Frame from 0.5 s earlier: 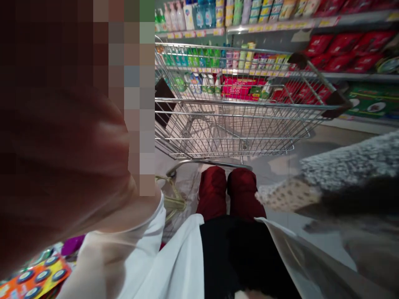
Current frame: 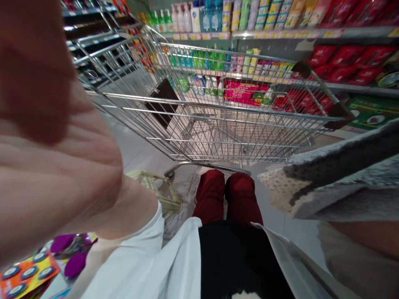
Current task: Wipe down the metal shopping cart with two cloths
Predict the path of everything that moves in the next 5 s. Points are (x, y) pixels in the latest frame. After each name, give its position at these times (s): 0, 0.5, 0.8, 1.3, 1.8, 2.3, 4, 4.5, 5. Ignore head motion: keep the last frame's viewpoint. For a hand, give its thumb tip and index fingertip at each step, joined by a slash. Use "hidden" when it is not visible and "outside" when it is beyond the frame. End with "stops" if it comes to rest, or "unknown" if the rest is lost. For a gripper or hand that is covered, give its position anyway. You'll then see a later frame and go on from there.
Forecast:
cream polka-dot cloth: hidden (142, 203) (147, 197) (153, 140) (215, 121) (219, 120) (223, 121) stops
grey cloth: hidden (298, 116) (285, 133) (281, 135) (278, 143) (281, 148) (290, 155) (285, 154) (279, 157)

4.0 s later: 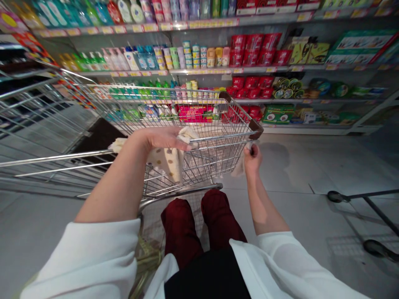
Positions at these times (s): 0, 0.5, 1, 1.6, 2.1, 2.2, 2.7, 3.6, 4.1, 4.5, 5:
grey cloth: (241, 163) (237, 165) (234, 168) (229, 170) (221, 172) (221, 171) (218, 172) (213, 174) (212, 176) (209, 177) (203, 178)
right hand: (246, 146)/(247, 147) (249, 146)/(247, 147) (242, 149)/(244, 153) (236, 151)/(238, 155) (227, 154)/(229, 159) (229, 153)/(231, 159) (222, 154)/(223, 158) (215, 157)/(218, 160) (213, 152)/(216, 158) (209, 160)/(213, 161) (200, 157)/(205, 156)

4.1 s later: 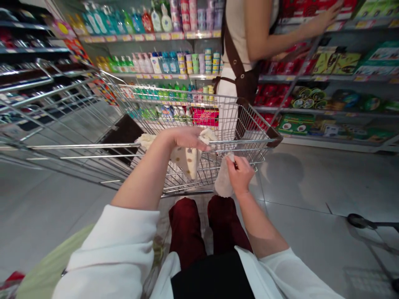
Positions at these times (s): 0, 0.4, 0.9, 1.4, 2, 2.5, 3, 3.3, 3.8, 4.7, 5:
cream polka-dot cloth: (186, 155) (186, 154) (185, 154) (185, 154) (185, 155) (189, 154) (188, 153) (188, 154) (188, 184) (187, 164) (194, 174)
grey cloth: (224, 178) (219, 178) (214, 179) (214, 174) (207, 186) (203, 183) (204, 182) (230, 161) stops
left hand: (209, 151)/(211, 145) (210, 151)/(210, 145) (209, 151)/(211, 146) (209, 151)/(211, 145) (210, 149)/(210, 145) (212, 133)/(212, 136) (212, 135)/(207, 139) (210, 128)/(203, 131) (185, 172)/(180, 170) (188, 164)/(184, 158) (193, 176)/(193, 168)
right hand: (226, 155)/(228, 161) (221, 162)/(224, 163) (213, 158)/(217, 158) (214, 156)/(217, 161) (211, 168)/(212, 168) (206, 160)/(205, 162) (208, 166)/(211, 168) (232, 122)/(234, 126) (215, 133)/(218, 136) stops

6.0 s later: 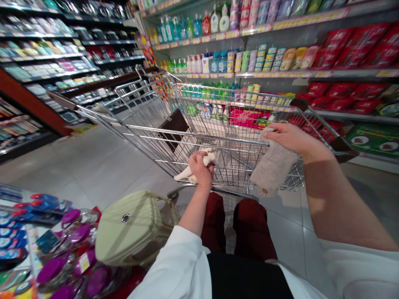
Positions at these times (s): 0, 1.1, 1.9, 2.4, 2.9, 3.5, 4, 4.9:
cream polka-dot cloth: (198, 166) (181, 150) (183, 157) (173, 151) (172, 157) (180, 167) (172, 165) hidden
left hand: (207, 163)/(206, 156) (181, 153)/(175, 150) (183, 157)/(178, 153) (173, 152)/(167, 149) (169, 157)/(163, 155) (176, 164)/(170, 162) (170, 162)/(165, 161) unknown

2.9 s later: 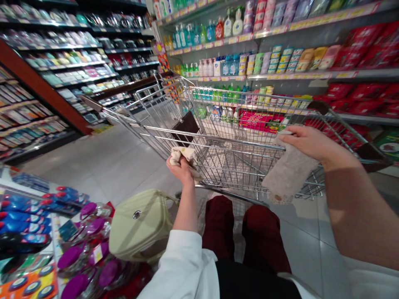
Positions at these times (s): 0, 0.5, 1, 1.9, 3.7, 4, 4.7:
cream polka-dot cloth: (184, 157) (191, 168) (182, 165) hidden (161, 125) (157, 129) (216, 147)
grey cloth: (289, 172) (289, 173) (288, 172) (288, 171) hidden (283, 171) (268, 173)
left hand: (181, 157)/(175, 155) (186, 164)/(182, 162) (181, 162)/(176, 161) unknown

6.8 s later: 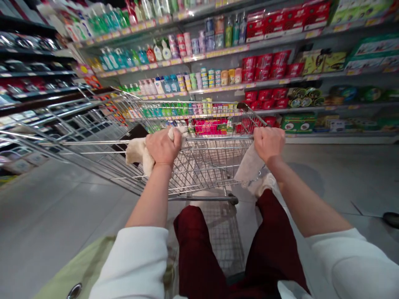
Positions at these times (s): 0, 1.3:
cream polka-dot cloth: (142, 153) (162, 165)
grey cloth: (250, 167) (242, 237)
left hand: (175, 129)/(174, 138) (188, 155)/(187, 167)
right hand: (256, 129)/(257, 138) (241, 217)/(241, 210)

